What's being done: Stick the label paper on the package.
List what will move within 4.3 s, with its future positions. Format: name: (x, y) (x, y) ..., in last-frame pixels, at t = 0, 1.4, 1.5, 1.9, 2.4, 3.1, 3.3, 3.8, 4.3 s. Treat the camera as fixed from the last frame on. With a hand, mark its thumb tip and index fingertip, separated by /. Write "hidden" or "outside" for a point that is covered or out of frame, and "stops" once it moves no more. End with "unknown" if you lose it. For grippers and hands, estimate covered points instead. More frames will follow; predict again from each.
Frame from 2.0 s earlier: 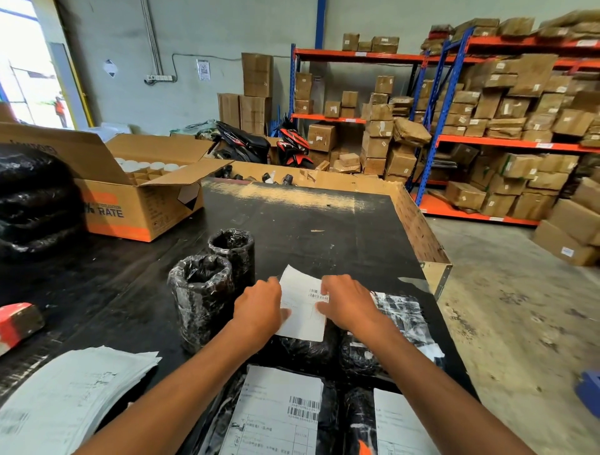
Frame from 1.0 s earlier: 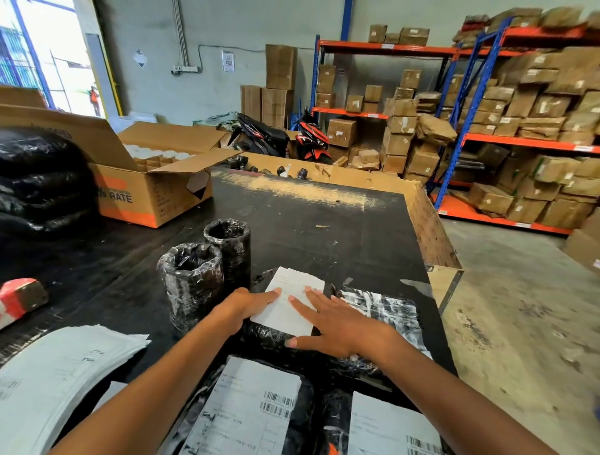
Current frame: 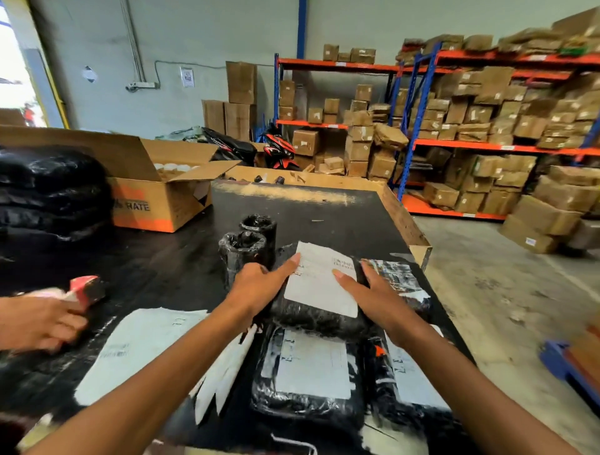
white shipping label: (322, 280) (322, 329) stops
black wrapped flat package: (319, 296) (290, 372) stops
white shipping label: (136, 347) (154, 354) (154, 355) (154, 354) (151, 307) (203, 320) (205, 325) (203, 330) (207, 335)
left hand: (302, 255)/(266, 281) (124, 335)/(108, 353) (127, 337)/(110, 353) (108, 322)/(92, 349) (107, 285)/(109, 296) (154, 302)/(163, 287) (146, 315)/(168, 290) (148, 315)/(169, 291) (160, 315)/(175, 295)
right hand: (336, 269)/(344, 263) (185, 355)/(176, 361) (183, 358)/(175, 364) (175, 358)/(172, 368) (173, 299)/(171, 295) (256, 310)/(254, 317) (266, 300)/(258, 317) (262, 304)/(249, 320) (260, 299)/(246, 321)

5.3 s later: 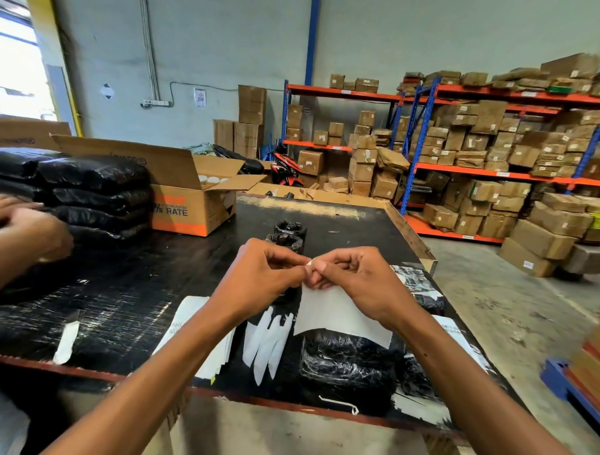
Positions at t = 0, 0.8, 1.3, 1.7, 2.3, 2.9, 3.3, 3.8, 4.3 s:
white shipping label: (337, 310) (333, 309) (298, 299) (252, 259) (235, 269) (213, 258) (237, 243) (373, 205) (435, 204)
white label backing paper: hidden hidden hidden (330, 226) (255, 287) (265, 303) (280, 320) hidden hidden
left hand: (310, 269)/(317, 263) (306, 265)/(314, 262) (277, 247)/(277, 266) (214, 271)/(214, 297) (218, 231)/(224, 247) (184, 208)/(196, 221) (214, 224)/(224, 232) (349, 227)/(346, 226) (419, 203)/(411, 208)
right hand: (316, 265)/(307, 273) (315, 266)/(305, 271) (304, 258)/(296, 263) (366, 191)/(364, 192) (273, 269)/(288, 250) (278, 293)/(277, 299) (279, 274)/(279, 286) (411, 198)/(393, 196) (430, 219)/(440, 205)

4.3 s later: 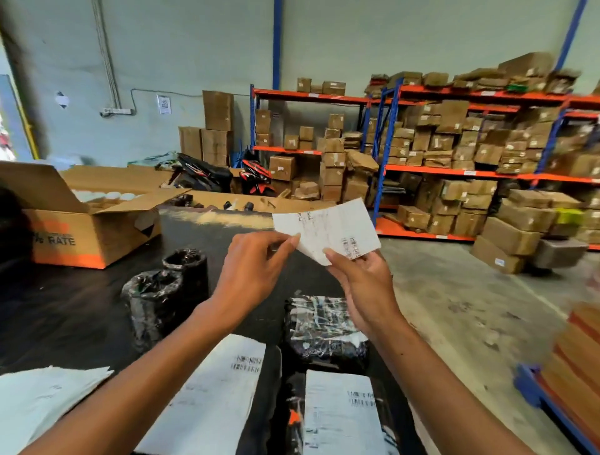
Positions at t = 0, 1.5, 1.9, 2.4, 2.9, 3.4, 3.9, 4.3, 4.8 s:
white shipping label: (328, 231) (322, 319) (323, 317) (320, 315) (325, 314) (324, 315) (328, 317) (326, 324) (329, 311)
left hand: (300, 233)/(297, 238) (312, 311)/(305, 305) (316, 312)/(295, 300) (304, 318)/(297, 301) (303, 308)/(302, 296) (299, 314)/(300, 301) (313, 328)/(306, 315) (309, 337)/(304, 321) (319, 320)/(297, 315)
right hand: (324, 251)/(337, 231) (336, 320)/(342, 294) (337, 323)/(345, 305) (337, 311)/(341, 308) (345, 310)/(349, 310) (337, 309)/(351, 304) (316, 307)/(309, 293) (320, 317)/(323, 293) (342, 321)/(349, 299)

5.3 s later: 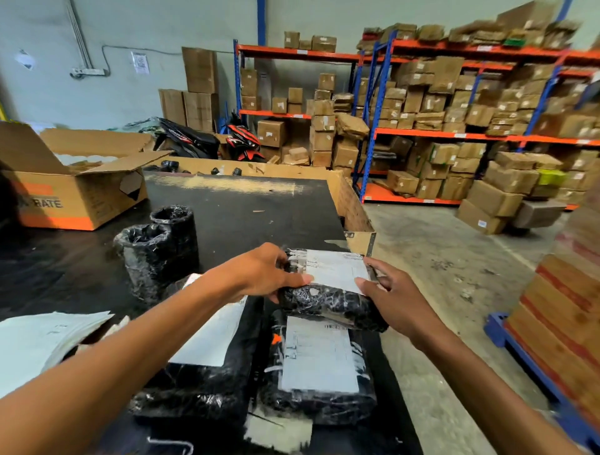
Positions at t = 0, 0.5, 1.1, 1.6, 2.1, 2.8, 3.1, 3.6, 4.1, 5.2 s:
white shipping label: (336, 270) (318, 327) (296, 320) stops
black wrapped package with white patches: (331, 288) (307, 364) (281, 340) stops
white shipping label: (42, 345) (42, 345) (42, 345) (49, 366) (54, 336) (90, 263) (101, 264) (135, 326) (89, 261) (80, 234)
white label backing paper: hidden hidden hidden hidden hidden hidden hidden hidden outside (111, 355)
left hand: (315, 277)/(289, 282) (279, 347)/(268, 353) (73, 293)/(74, 297) outside outside outside outside outside outside outside
right hand: (357, 275)/(360, 251) (345, 338)/(351, 308) (105, 275)/(115, 267) (37, 344)/(53, 337) (29, 344)/(28, 362) outside outside outside (23, 221)/outside (118, 331)/(120, 339)

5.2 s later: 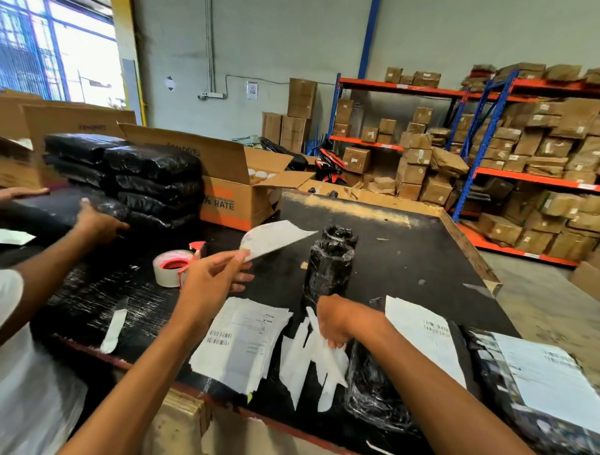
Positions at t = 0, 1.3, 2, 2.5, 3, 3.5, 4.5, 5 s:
white shipping label: (274, 238) (359, 202) (390, 213) (370, 223) (380, 229) (381, 235) (410, 251) (447, 235)
black wrapped cylindrical package: (328, 272) (328, 272) (335, 242) (368, 238) (376, 242) (381, 239) (414, 249) (446, 243)
left hand: (243, 251)/(252, 251) (331, 250)/(337, 230) (331, 227)/(312, 234) (331, 221)/(334, 230) (341, 224)/(340, 234) (351, 224)/(348, 238) (399, 210)/(384, 206) (435, 212)/(410, 203)
right hand: (329, 332)/(330, 339) (396, 196)/(404, 188) (411, 197)/(419, 178) (399, 208)/(407, 180) (408, 212)/(416, 180) (407, 211)/(420, 176) (410, 238)/(405, 210) (470, 211)/(441, 221)

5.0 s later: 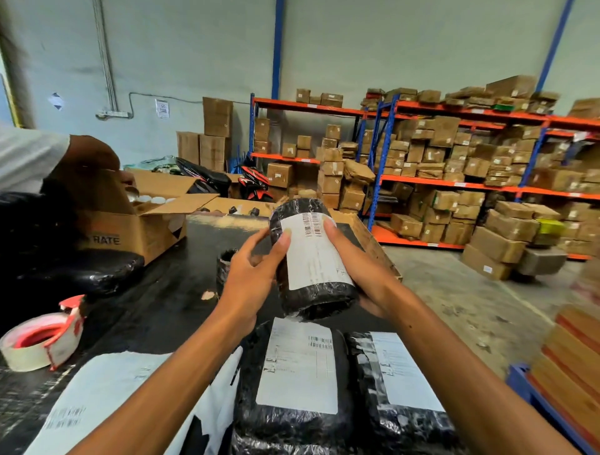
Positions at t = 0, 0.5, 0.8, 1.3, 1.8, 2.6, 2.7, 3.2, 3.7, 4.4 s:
white shipping label: (313, 250) (361, 310) (359, 319) (355, 323) (365, 316) stops
black wrapped cylindrical package: (311, 258) (368, 333) (363, 342) (364, 342) (375, 339) stops
white shipping label: (103, 399) (103, 399) (103, 399) (103, 399) (103, 399) (78, 401) (63, 380) (86, 290) (110, 258) (125, 338)
left hand: (287, 231)/(274, 222) (342, 294)/(341, 323) (337, 305)/(331, 332) (315, 311)/(318, 327) (127, 341)/(123, 347) (78, 357)/(62, 377) (76, 346)/(63, 372) (95, 251)/(105, 263) (151, 216)/(157, 229) (143, 260)/(152, 278)
right hand: (319, 226)/(301, 238) (346, 285)/(360, 299) (347, 287)/(367, 309) (331, 285)/(363, 275) (158, 333)/(166, 346) (131, 381)/(157, 368) (133, 374)/(156, 361) (156, 307)/(145, 319) (196, 285)/(185, 292) (167, 278)/(154, 287)

